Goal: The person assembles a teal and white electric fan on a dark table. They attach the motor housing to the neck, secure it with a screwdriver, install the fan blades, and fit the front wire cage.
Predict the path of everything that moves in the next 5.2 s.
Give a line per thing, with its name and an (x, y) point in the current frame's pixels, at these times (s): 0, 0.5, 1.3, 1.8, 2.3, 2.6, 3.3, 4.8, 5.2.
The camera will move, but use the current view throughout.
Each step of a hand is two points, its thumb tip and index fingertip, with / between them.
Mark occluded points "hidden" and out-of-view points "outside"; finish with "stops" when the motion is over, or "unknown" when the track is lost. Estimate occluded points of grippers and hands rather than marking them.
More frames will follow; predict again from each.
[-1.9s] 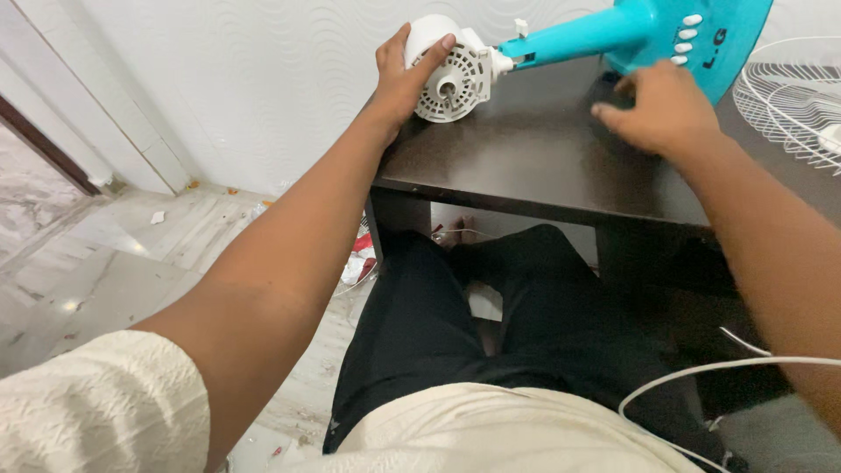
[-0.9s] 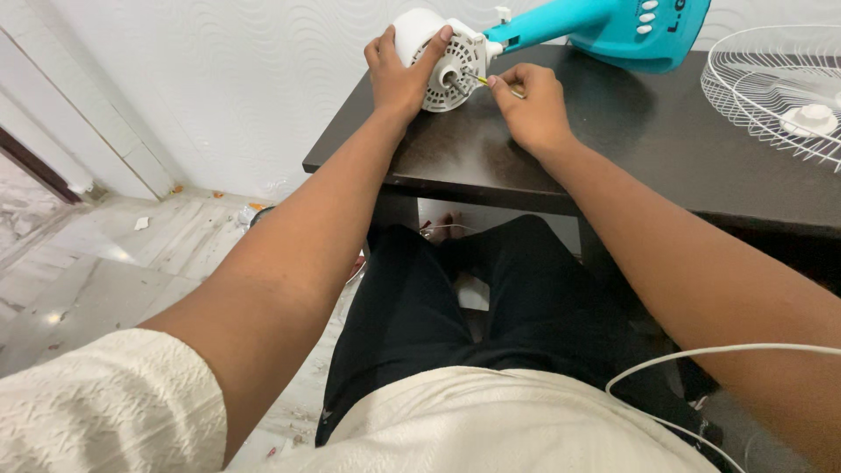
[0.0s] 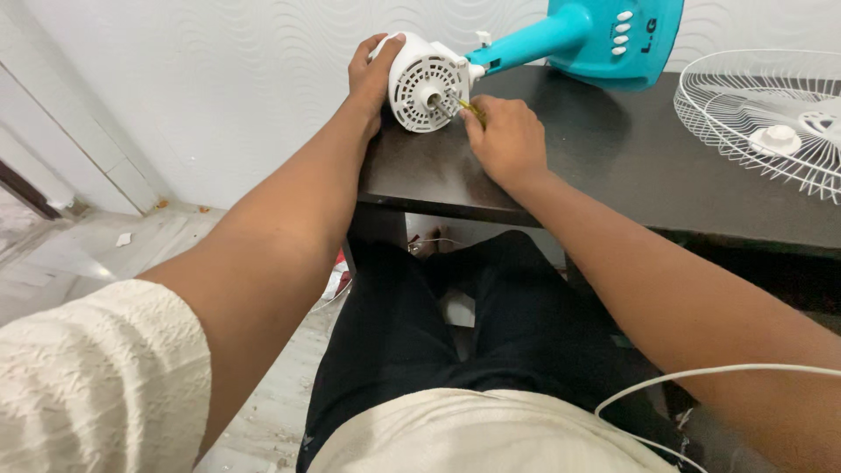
yellow screwdriver: (470, 109) (471, 110) (470, 92) (461, 89) (459, 84) (460, 80) (454, 83) (445, 119) (443, 114)
right hand: (465, 113)/(474, 111) (469, 102)/(469, 117) (457, 82)/(466, 88) (449, 91)/(466, 87) (451, 80)/(465, 107) (451, 83)/(470, 68) (452, 91)/(468, 80) (443, 125)/(455, 112) (441, 119)/(448, 108)

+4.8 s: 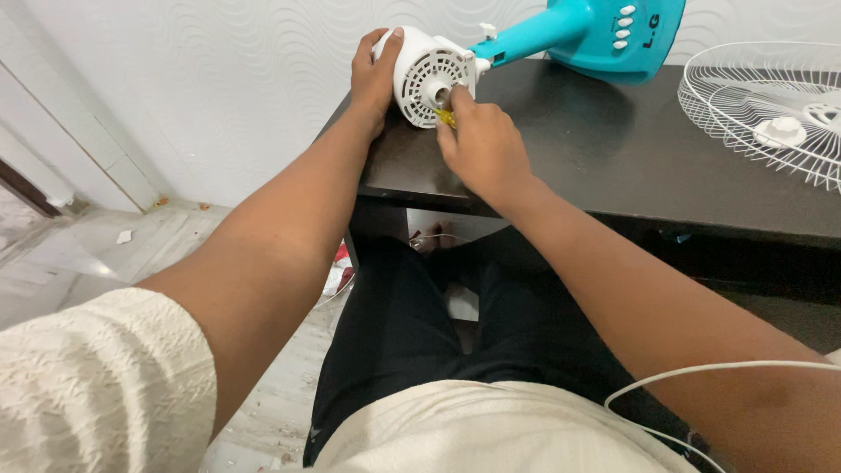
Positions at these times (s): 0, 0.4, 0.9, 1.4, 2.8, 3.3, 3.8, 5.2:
yellow screwdriver: (445, 117) (443, 112) (442, 112) (437, 110) (487, 107) (494, 117) (484, 125) (491, 107)
left hand: (398, 34)/(389, 32) (399, 33)/(391, 32) (400, 33)/(391, 32) (399, 33)/(390, 32) (382, 30)/(391, 68) (371, 32)/(376, 74) (372, 30)/(378, 75) (438, 66)/(407, 40)
right hand: (444, 123)/(455, 109) (441, 116)/(448, 106) (443, 119)/(449, 108) (434, 118)/(448, 114) (474, 97)/(473, 99) (477, 108)/(479, 105) (472, 120)/(475, 115) (479, 101)/(485, 99)

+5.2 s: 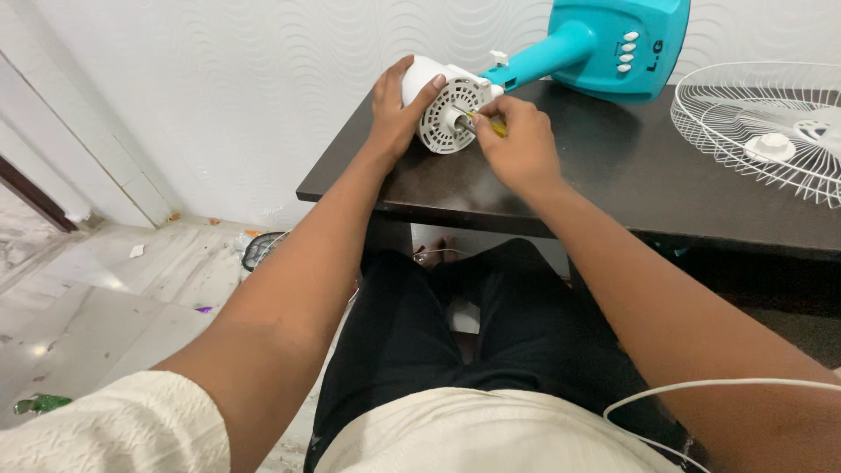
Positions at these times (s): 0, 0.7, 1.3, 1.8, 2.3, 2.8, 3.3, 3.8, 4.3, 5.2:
teal and white fan body: (547, 56) (543, 54) (541, 57) (542, 57) (543, 56) (543, 55) (543, 54) (544, 56) (545, 54) (527, 65)
yellow screwdriver: (489, 122) (487, 119) (480, 116) (499, 128) (501, 128) (497, 128) (500, 128) (496, 131) (519, 104) (566, 60)
left hand: (437, 83)/(407, 58) (440, 85)/(405, 59) (441, 91)/(406, 62) (443, 92)/(406, 58) (443, 91)/(406, 58) (445, 91)/(406, 57) (444, 93)/(405, 58) (444, 96)/(408, 59) (442, 95)/(404, 57) (401, 83)/(383, 38)
right hand: (476, 116)/(483, 114) (477, 109)/(480, 115) (490, 105)/(491, 117) (496, 135)/(500, 120) (495, 134)/(500, 124) (490, 130)/(497, 121) (490, 129)/(498, 124) (487, 127)/(495, 132) (523, 105)/(522, 113) (558, 62)/(558, 59)

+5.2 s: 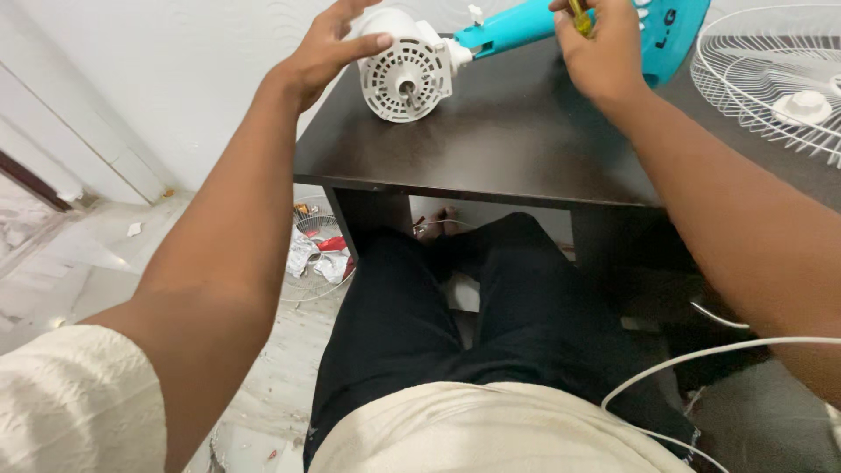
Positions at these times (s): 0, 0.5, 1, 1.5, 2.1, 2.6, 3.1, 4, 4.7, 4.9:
teal and white fan body: (534, 20) (555, 9) (545, 21) (547, 27) (541, 31) (541, 31) (538, 29) stops
yellow screwdriver: (577, 13) (527, 26) (541, 17) outside outside outside outside stops
left hand: (394, 43)/outside (494, 30)/(470, 15) (477, 57)/(463, 26) (477, 34)/(468, 24) outside/(461, 8) (472, 26)/(489, 26) (469, 12)/(469, 29) (455, 26)/(459, 26) (459, 37)/(475, 32) (463, 31)/(468, 38)
right hand: (568, 15)/(568, 11) (508, 34)/(503, 30) (520, 26)/(522, 9) (510, 5)/outside (511, 16)/(492, 0) (516, 11)/outside (513, 11)/outside (510, 14)/outside (517, 15)/outside (513, 17)/outside

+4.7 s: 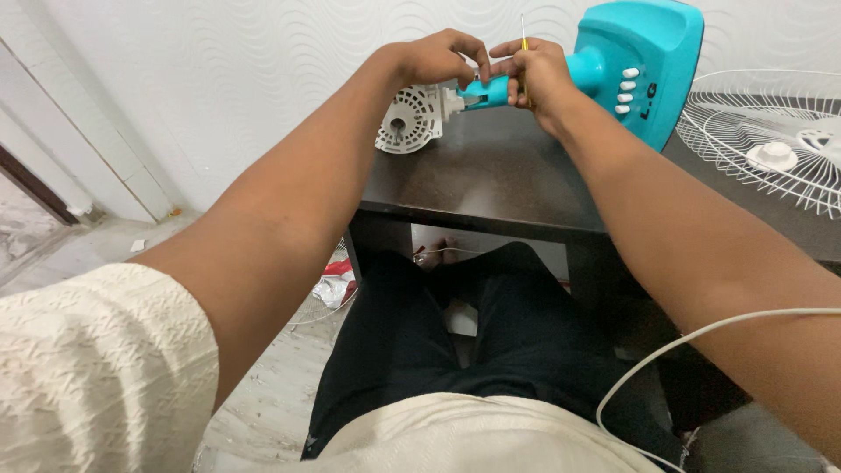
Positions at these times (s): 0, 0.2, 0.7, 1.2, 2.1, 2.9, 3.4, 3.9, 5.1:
teal and white fan body: (532, 83) (533, 83) (535, 81) (532, 81) (544, 76) (554, 74) (556, 76) (546, 79) (569, 74)
yellow screwdriver: (524, 43) (519, 43) (531, 41) (528, 69) (669, 72) (721, 124) (710, 69) hidden outside
left hand: (466, 85)/(481, 81) (470, 80)/(474, 86) (460, 80)/(488, 68) (452, 64)/(460, 67) (468, 80)/(473, 83) (424, 152)/(401, 62) (431, 126)/(407, 107) (423, 4)/(393, 17) (463, 84)/(411, 3)
right hand: (518, 69)/(498, 51) (515, 71)/(495, 47) (518, 66)/(505, 45) (521, 67)/(501, 53) (644, 80)/(624, 77) (660, 138)/(696, 107) (668, 78)/(699, 78) unknown

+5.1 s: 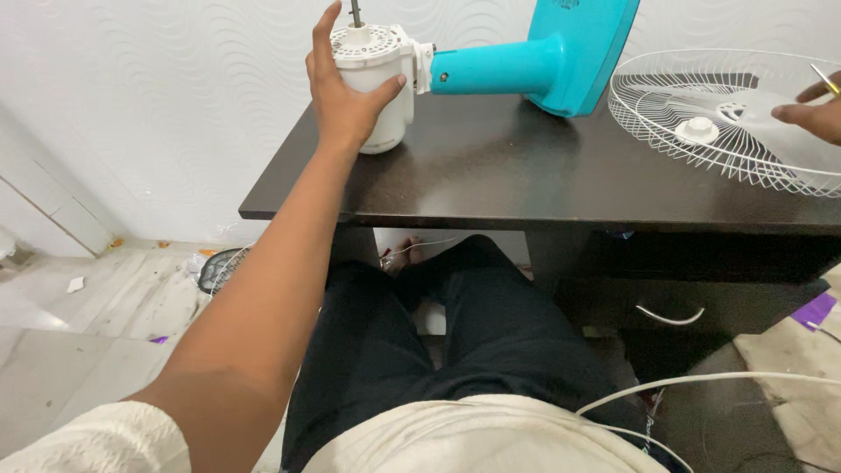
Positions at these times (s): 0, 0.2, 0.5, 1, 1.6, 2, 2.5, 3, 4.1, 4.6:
yellow screwdriver: (830, 85) (815, 123) (816, 109) (721, 111) (694, 76) (608, 116) (734, 86) outside (664, 137) (632, 156)
round white blade cap: (696, 130) (696, 130) (696, 130) (704, 127) (685, 62) (582, 122) (539, 134) (539, 135) hidden hidden
translucent fan blade: (749, 112) (749, 112) (749, 112) (749, 112) (749, 112) (749, 112) (764, 110) (815, 54) (552, 139) (536, 143)
left hand: (400, 85)/(334, 6) (410, 87)/(342, 8) (415, 104)/(341, 29) (408, 94)/(366, 40) (517, 93)/(523, 58) (561, 150)/(563, 103) (539, 152)/(528, 121) (540, 157)/(527, 124) (453, 93)/(471, 100) (501, 120)/(494, 106)
right hand: (755, 116)/(785, 110) (747, 145)/(804, 129) (749, 145)/(801, 117) (692, 138)/(703, 111) (656, 82)/(681, 67) (571, 127)/(568, 127) (744, 143)/(838, 111) (774, 98)/outside (642, 178)/(624, 132) (619, 188)/(594, 146)

